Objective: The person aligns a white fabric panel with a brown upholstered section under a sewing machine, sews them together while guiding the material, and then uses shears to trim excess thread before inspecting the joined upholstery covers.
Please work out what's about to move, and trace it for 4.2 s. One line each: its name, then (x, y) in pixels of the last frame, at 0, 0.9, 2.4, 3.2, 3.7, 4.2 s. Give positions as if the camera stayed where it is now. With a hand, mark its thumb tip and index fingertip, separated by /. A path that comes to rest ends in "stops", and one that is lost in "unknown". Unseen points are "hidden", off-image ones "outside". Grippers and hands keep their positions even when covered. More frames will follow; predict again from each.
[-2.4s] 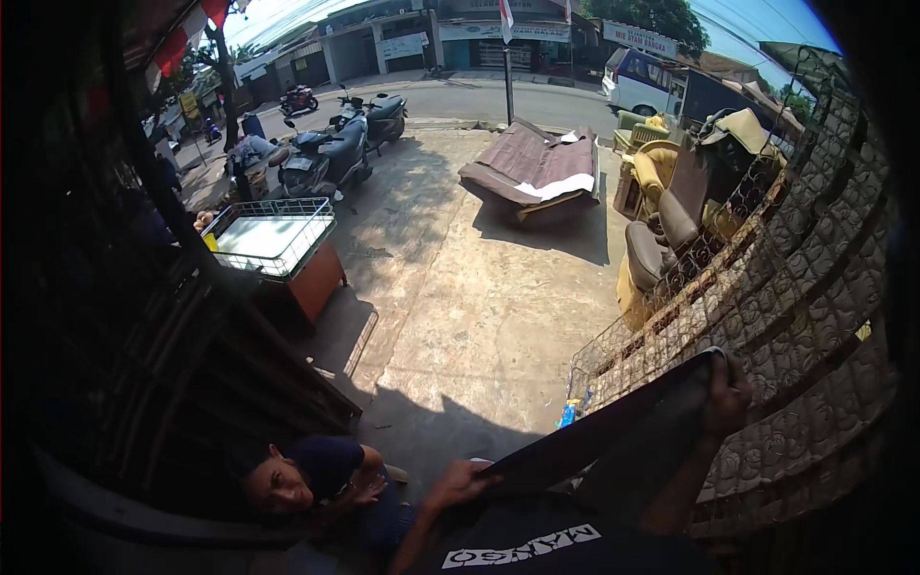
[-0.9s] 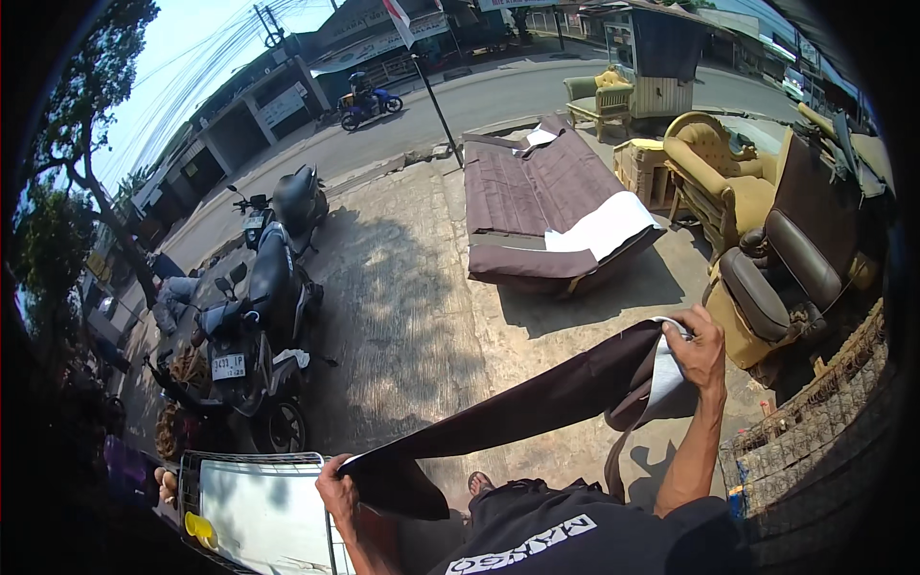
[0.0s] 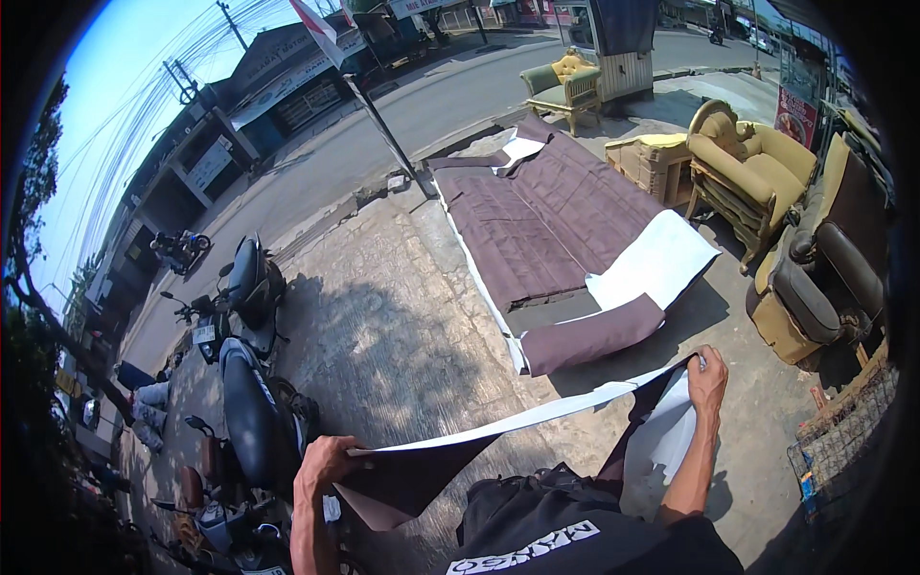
long brown-and-white fabric panel with seam: (525, 420) (467, 232) (468, 221) (483, 219) (494, 227) (488, 226)
bunch of brown-and-white fabric strips: (658, 446) (576, 335) (515, 275) (402, 318) (551, 317) (556, 306)
left hand: (367, 461)/(361, 447) (396, 189)/(401, 189) (432, 181)/(436, 181) (479, 250)/(492, 250) (486, 280)/(503, 287) (505, 259)/(508, 248)
right hand: (698, 358)/(697, 354) (620, 287)/(622, 288) (467, 287)/(475, 292) (373, 328)/(370, 340) (507, 323)/(520, 336) (533, 322)/(537, 340)

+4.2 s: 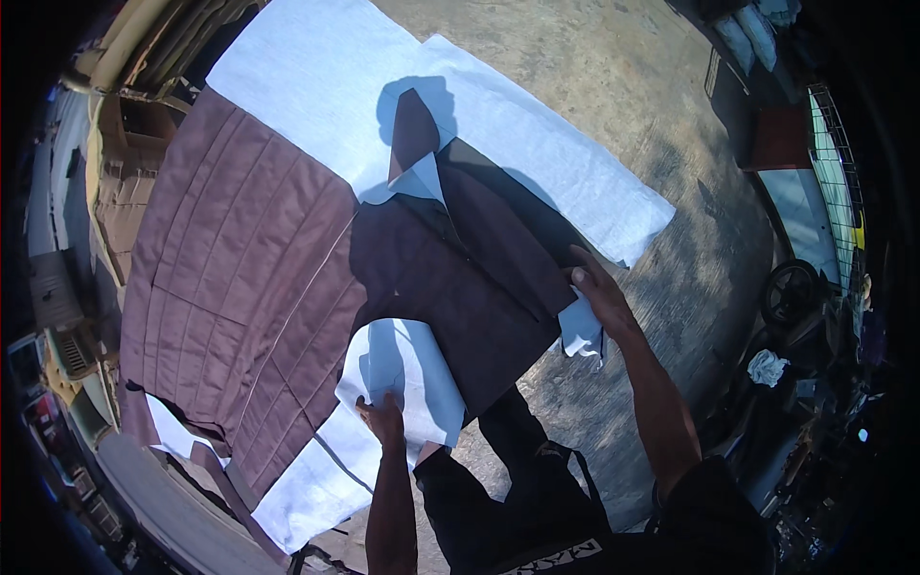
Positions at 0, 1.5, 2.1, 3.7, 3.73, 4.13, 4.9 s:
long brown-and-white fabric panel with seam: (342, 453) (370, 411) (383, 398) (414, 374) (412, 374) (425, 371) (457, 349)
bunch of brown-and-white fabric strips: (489, 244) (535, 222) (535, 222) (543, 212) (541, 213) (558, 212) (731, 367)
left hand: (385, 394)/(356, 397) (395, 430)/(368, 415) (402, 461)/(376, 445) (378, 479)/(376, 468) (378, 480)/(375, 468) (436, 317)/(436, 311) (510, 227)/(503, 196)
right hand: (567, 273)/(570, 256) (547, 315)/(547, 302) (619, 286)/(613, 276) (605, 279)/(612, 280) (609, 275)/(616, 276) (637, 260)/(638, 270) (726, 439)/(728, 434)

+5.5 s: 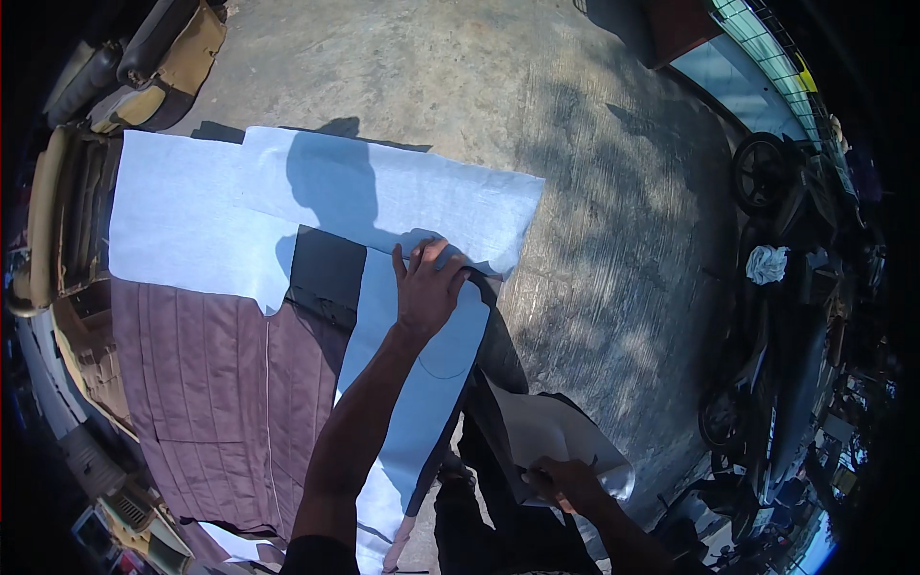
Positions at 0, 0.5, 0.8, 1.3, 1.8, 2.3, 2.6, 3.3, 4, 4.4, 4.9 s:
long brown-and-white fabric panel with seam: (402, 410) (404, 409) (376, 408) (380, 475) (385, 472) (392, 477) (398, 471) (396, 444) stops
bunch of brown-and-white fabric strips: (553, 438) (550, 440) (554, 434) (517, 473) (489, 500) (461, 546) (456, 551) outside (426, 566) (448, 537) (452, 525)
white-backed rectangular fabric panel: (395, 194) (395, 194) (395, 194) (395, 194) (395, 194) (395, 194) (395, 194) (395, 194) (395, 194) (374, 188) (389, 207)
left hand: (461, 274)/(457, 257) (457, 283)/(457, 274) (458, 329)/(456, 309) (419, 549)/(416, 549) outside outside outside outside (430, 574)/(429, 557) (461, 539)/(458, 524) (462, 529)/(450, 510)
right hand: (528, 479)/(534, 472) (542, 476)/(547, 472) (551, 470)/(557, 464) (543, 503)/(546, 490) (502, 539)/(511, 522) outside/(496, 572) outside outside (441, 355)/(449, 334) (470, 249)/(476, 252) (499, 302)/(499, 304)

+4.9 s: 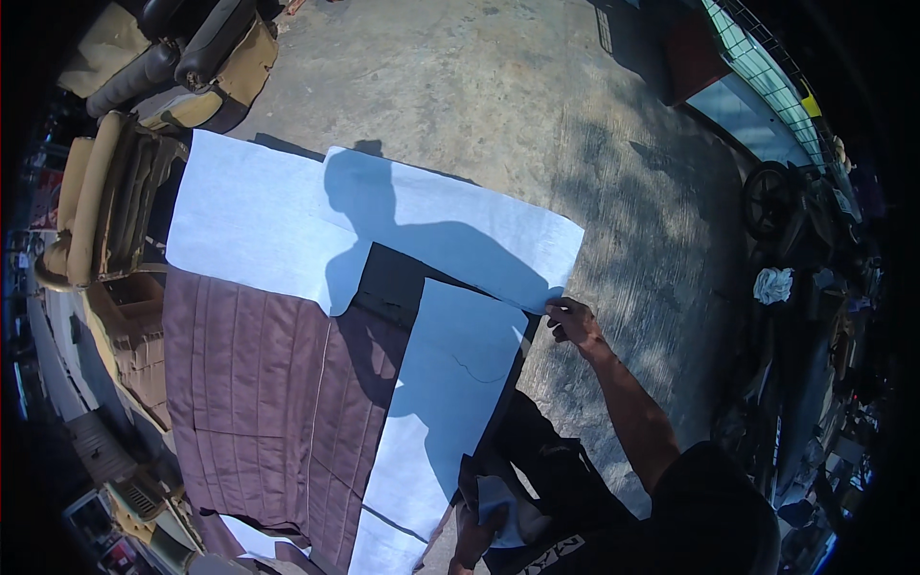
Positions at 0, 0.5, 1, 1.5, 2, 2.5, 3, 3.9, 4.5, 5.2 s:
bunch of brown-and-white fabric strips: (496, 506) (504, 505) (503, 499) (505, 496) (504, 494) (499, 493) (499, 494) (514, 496) stops
white-backed rectangular fabric panel: (460, 227) (464, 222) (463, 215) (460, 216) (456, 219) (446, 221) (450, 214) (453, 204) (455, 205) (459, 208)
left hand: (505, 509)/(493, 495) (511, 506)/(500, 500) (522, 502)/(516, 504) (522, 498)/(517, 499) (520, 500)/(511, 497) (517, 496)/(506, 487) (527, 486)/(525, 491) (557, 496)/(552, 499) (556, 495)/(547, 499) (547, 498)/(542, 503)
right hand: (547, 310)/(546, 312) (469, 303)/(472, 290) (486, 292)/(495, 282) (528, 312)/(539, 303) (513, 206)/(517, 194) (503, 207)/(506, 190) (463, 286)/(460, 270) (497, 283)/(510, 274) (532, 294)/(536, 272) (546, 253)/(548, 249)

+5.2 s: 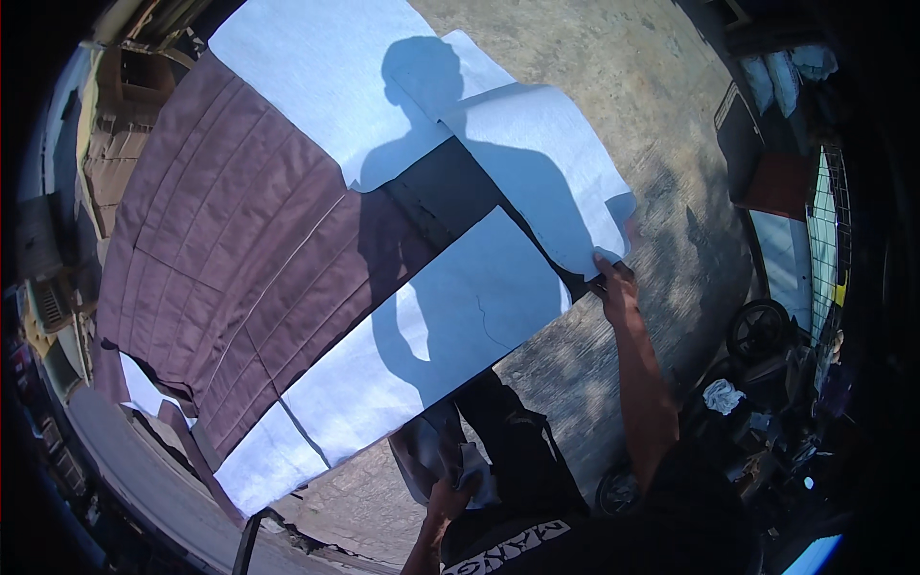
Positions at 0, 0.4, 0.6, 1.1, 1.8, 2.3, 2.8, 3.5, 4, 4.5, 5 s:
bunch of brown-and-white fabric strips: (443, 460) (440, 457) (439, 455) (436, 462) (435, 460) (432, 457) (442, 451) (352, 503) (332, 522) (304, 526) (299, 528)
white-backed rectangular fabric panel: (543, 161) (542, 165) (543, 166) (547, 169) (540, 166) (519, 170) (372, 262) stops
brown rectangular fabric panel with white back: (194, 457) (194, 457) (194, 457) (194, 457) (194, 457) (194, 457) (194, 457) (194, 457) (210, 464) (212, 469) (212, 460)
right hand: (601, 252)/(600, 248) (596, 272)/(594, 272) (596, 277)/(593, 277) (589, 292)/(605, 289) (586, 234)/(601, 220) (591, 206)/(609, 202) (507, 358)/(485, 319) (369, 514)/(375, 493) (336, 540)/(345, 521) (301, 542)/(320, 525) (315, 560)/(314, 538)

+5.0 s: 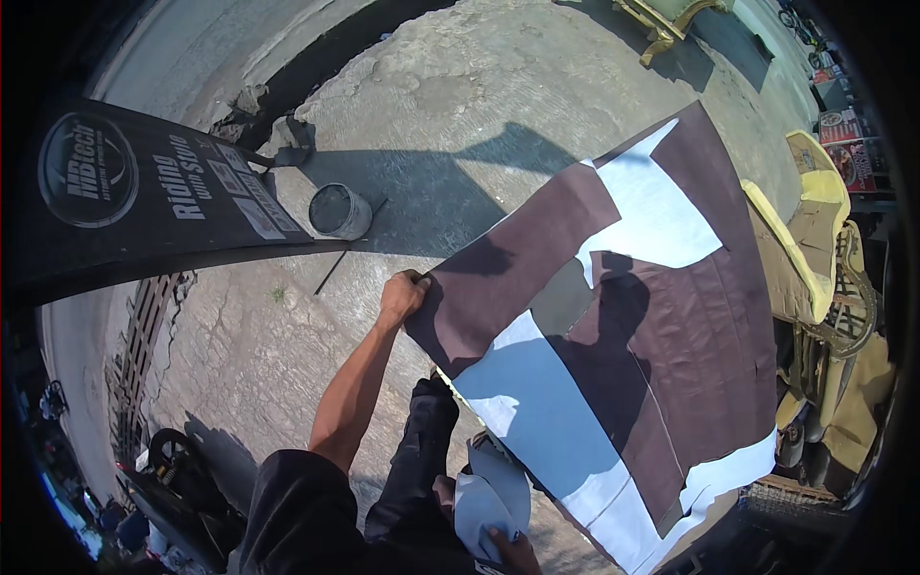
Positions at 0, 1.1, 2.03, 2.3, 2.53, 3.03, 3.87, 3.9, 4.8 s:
bunch of brown-and-white fabric strips: (492, 503) (465, 504) (506, 503) (482, 508) (478, 511) (481, 509) (524, 528) (545, 535) (699, 442)
brown rectangular fabric panel with white back: (510, 263) (513, 253) (514, 253) (514, 253) (518, 254) (523, 258) (506, 246) stops
left hand: (429, 282)/(421, 284) (424, 273)/(420, 257) (508, 524)/(516, 521) (438, 376)/(419, 368) (439, 367)/(423, 354) (447, 370)/(418, 343) (429, 340)/(423, 329) (428, 338)/(422, 326) (411, 334)/(407, 322)
right hand: (472, 551)/(482, 524) (455, 528)/(446, 524) (474, 542)/(488, 531) (465, 553)/(470, 546) (462, 554)/(467, 546) (464, 556)/(468, 547) (513, 554)/(519, 540) (540, 553)/(551, 537) (710, 460)/(723, 459)

